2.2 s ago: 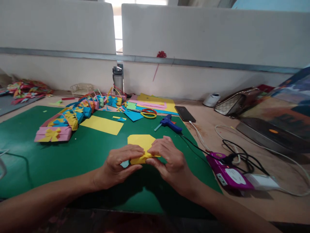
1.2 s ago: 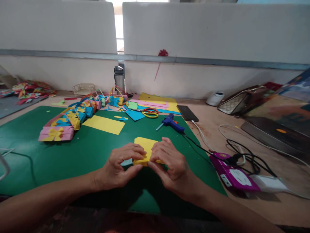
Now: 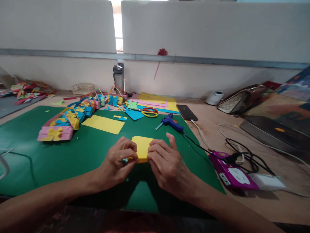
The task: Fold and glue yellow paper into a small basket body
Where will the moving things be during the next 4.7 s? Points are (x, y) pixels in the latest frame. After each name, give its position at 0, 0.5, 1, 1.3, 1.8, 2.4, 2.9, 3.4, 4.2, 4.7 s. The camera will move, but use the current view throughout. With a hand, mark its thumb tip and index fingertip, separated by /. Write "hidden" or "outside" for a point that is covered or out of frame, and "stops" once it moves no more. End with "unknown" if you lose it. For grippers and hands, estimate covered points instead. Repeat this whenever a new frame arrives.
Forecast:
folded yellow paper basket: (143, 149) (145, 150) (146, 149) (146, 149) (146, 149) (142, 137) (144, 139) (145, 140) (145, 143) (143, 147)
left hand: (136, 156)/(138, 162) (139, 157)/(141, 161) (135, 157)/(140, 160) (136, 156)/(140, 160) (137, 156)/(141, 161) (130, 139)/(128, 140) (129, 141)/(129, 137) (128, 139)/(131, 134) (144, 156)/(142, 160) (142, 153)/(138, 166)
right hand: (152, 156)/(148, 162) (150, 156)/(146, 163) (152, 155)/(148, 162) (151, 155)/(147, 162) (148, 157)/(145, 163) (163, 147)/(162, 131) (160, 141)/(159, 148) (156, 146)/(157, 152) (153, 148)/(156, 158) (150, 150)/(153, 158)

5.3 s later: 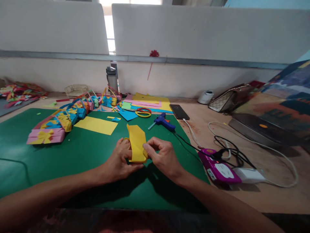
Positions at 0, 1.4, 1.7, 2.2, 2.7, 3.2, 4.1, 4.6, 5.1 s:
folded yellow paper basket: (137, 144) (129, 143) (130, 143) (131, 144) (130, 142) (130, 141) (127, 141) (125, 140) (128, 141)
left hand: (142, 164)/(142, 161) (137, 158)/(136, 161) (137, 160)/(137, 163) (136, 161)/(140, 162) (135, 156)/(136, 159) (133, 155)/(134, 156) (133, 157)/(138, 159) (130, 158)/(138, 160) (133, 157)/(136, 163)
right hand: (145, 143)/(149, 153) (141, 155)/(138, 158) (141, 155)/(138, 159) (142, 154)/(138, 157) (141, 155)/(138, 159) (137, 157)/(136, 157) (139, 156)/(136, 159) (138, 158)/(134, 160) (141, 156)/(137, 163)

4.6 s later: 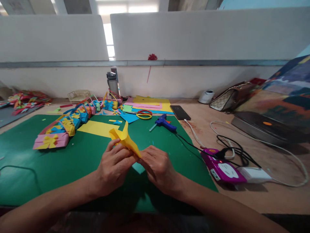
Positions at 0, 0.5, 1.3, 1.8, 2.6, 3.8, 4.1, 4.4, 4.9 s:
folded yellow paper basket: (126, 142) (129, 143) (129, 144) (129, 144) (131, 145) (132, 147) (132, 148) (130, 149) (130, 152)
left hand: (131, 159)/(139, 161) (134, 159)/(138, 164) (134, 158)/(139, 162) (134, 159)/(140, 162) (132, 155)/(135, 159) (126, 156)/(130, 162) (131, 157)/(134, 160) (127, 155)/(131, 161) (130, 158)/(135, 163)
right hand: (139, 160)/(135, 161) (142, 158)/(138, 165) (139, 158)/(138, 163) (141, 157)/(140, 165) (143, 158)/(138, 159) (140, 156)/(142, 162) (140, 157)/(142, 164) (143, 153)/(141, 159) (143, 156)/(139, 162)

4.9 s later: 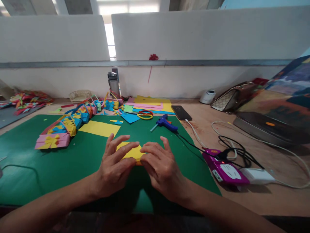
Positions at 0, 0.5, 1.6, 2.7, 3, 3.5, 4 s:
folded yellow paper basket: (132, 152) (132, 149) (133, 141) (129, 148) stops
left hand: (132, 159)/(136, 164) (130, 156)/(133, 160) (126, 150)/(131, 151) (133, 154)/(135, 158) (134, 157)/(135, 160) (133, 160)/(134, 162) (133, 158)/(137, 159)
right hand: (145, 157)/(141, 163) (149, 154)/(143, 159) (154, 150)/(149, 152) (145, 153)/(142, 157) (143, 154)/(142, 157) (144, 155)/(143, 157) (142, 157)/(140, 160)

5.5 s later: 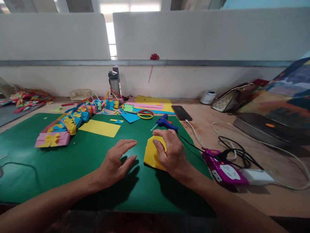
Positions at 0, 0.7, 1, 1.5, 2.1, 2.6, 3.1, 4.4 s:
folded yellow paper basket: (155, 153) (154, 155) (148, 151) (149, 161) (148, 165) (145, 153) (143, 149) (144, 151)
left hand: (134, 155)/(139, 144) (145, 153)/(147, 136) (133, 140)/(140, 133) (138, 142)/(142, 137) (139, 144)/(142, 152) (137, 147)/(136, 152) (135, 145)/(134, 150) (135, 142)/(141, 155)
right hand: (154, 139)/(151, 134) (158, 140)/(155, 145) (161, 141)/(157, 149) (152, 148)/(160, 151) (153, 147)/(159, 150) (160, 131)/(158, 127) (150, 150)/(147, 135) (149, 147)/(147, 151)

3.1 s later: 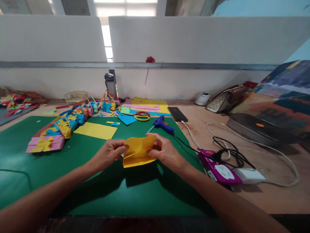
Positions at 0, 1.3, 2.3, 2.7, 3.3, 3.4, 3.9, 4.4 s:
folded yellow paper basket: (139, 151) (141, 153) (143, 148) (143, 145) (143, 145) (143, 145) (137, 135) (136, 137)
left hand: (131, 147)/(130, 153) (131, 144)/(137, 157) (134, 166)/(139, 142) (132, 153)/(128, 147) (131, 152)/(133, 150) (130, 150)/(132, 148) (123, 140)/(123, 140) (122, 140)/(123, 140)
right hand: (147, 152)/(144, 137) (146, 149)/(144, 153) (148, 144)/(147, 147) (149, 141)/(148, 145) (149, 142)/(148, 146) (150, 140)/(147, 144) (154, 139)/(156, 140) (146, 151)/(144, 148)

